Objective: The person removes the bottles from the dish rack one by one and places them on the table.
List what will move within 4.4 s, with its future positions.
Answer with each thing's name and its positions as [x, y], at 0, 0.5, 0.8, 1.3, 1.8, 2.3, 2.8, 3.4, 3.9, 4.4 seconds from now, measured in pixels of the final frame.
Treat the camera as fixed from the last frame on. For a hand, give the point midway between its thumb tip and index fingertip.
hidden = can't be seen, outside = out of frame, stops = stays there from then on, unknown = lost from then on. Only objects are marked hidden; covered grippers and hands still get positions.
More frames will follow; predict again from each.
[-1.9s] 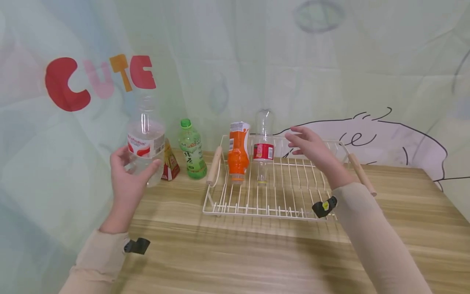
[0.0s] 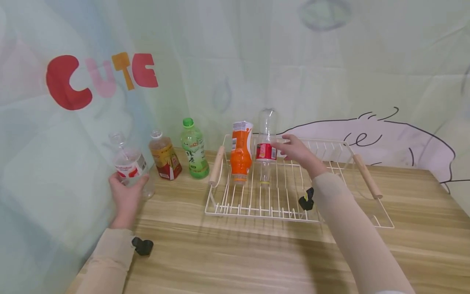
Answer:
clear cola bottle with red label: [267, 148] [267, 148] [267, 147] [267, 148] [271, 142] [276, 133] [274, 124] [258, 143] [250, 167] [248, 185]
left hand: [127, 171] [127, 173] [127, 173] [124, 176] [122, 172] [126, 164] [154, 158] [185, 162] [201, 170] [219, 180]
right hand: [268, 141] [263, 144] [261, 146] [261, 145] [265, 141] [270, 131] [270, 124] [255, 140] [247, 163] [243, 181]

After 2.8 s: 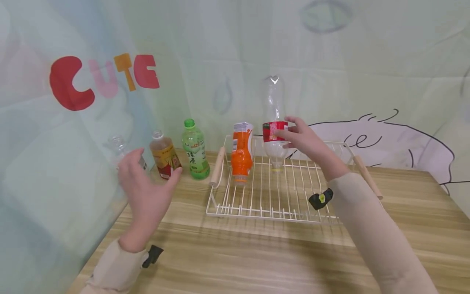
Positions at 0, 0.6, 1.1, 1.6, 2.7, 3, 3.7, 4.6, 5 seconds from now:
clear cola bottle with red label: [275, 125] [259, 143] [251, 168] [249, 186] [251, 205] [249, 211] [243, 214] [232, 200] [218, 179]
left hand: [156, 159] [186, 163] [203, 171] [221, 180] [231, 201] [231, 205] [227, 210] [215, 198] [199, 183]
right hand: [271, 125] [256, 141] [249, 163] [244, 181] [242, 198] [241, 201] [236, 203] [237, 177] [248, 149]

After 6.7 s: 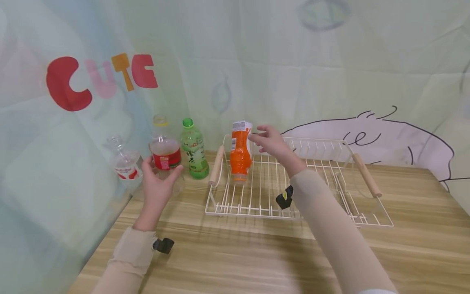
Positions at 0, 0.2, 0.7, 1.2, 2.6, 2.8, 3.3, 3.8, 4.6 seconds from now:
orange drink bottle: [241, 152] [241, 152] [241, 152] [241, 151] [243, 148] [245, 144] [253, 135] [254, 138] [246, 177]
left hand: [161, 161] [160, 162] [160, 165] [162, 166] [162, 169] [161, 169] [151, 163] [174, 165] [210, 182]
right hand: [244, 132] [243, 134] [240, 138] [239, 141] [239, 141] [242, 137] [250, 128] [252, 131] [243, 169]

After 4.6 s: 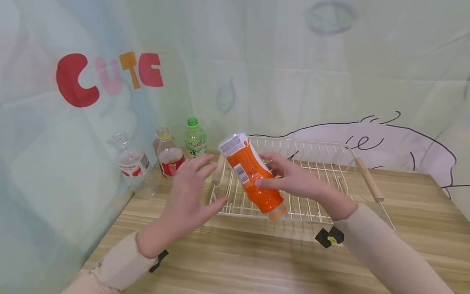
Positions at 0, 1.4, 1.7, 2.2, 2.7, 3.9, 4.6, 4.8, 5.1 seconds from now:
orange drink bottle: [253, 176] [260, 218] [258, 220] [257, 224] [250, 221] [191, 185] [155, 181] [147, 183] [144, 183]
left hand: [215, 181] [242, 214] [243, 218] [243, 220] [238, 218] [183, 189] [147, 181] [140, 181] [137, 182]
right hand: [247, 170] [246, 209] [246, 210] [244, 204] [245, 196] [306, 161] [356, 168] [364, 172] [370, 177]

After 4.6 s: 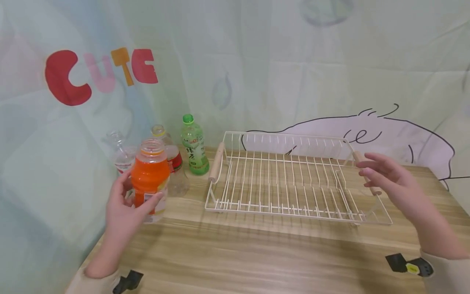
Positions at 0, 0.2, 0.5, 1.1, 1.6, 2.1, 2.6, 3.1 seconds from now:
orange drink bottle: [151, 180] [143, 181] [140, 182] [137, 183] [141, 186] stops
left hand: [142, 180] [136, 180] [133, 180] stops
right hand: [352, 163] [361, 167] [367, 171] [371, 179] [367, 182] stops

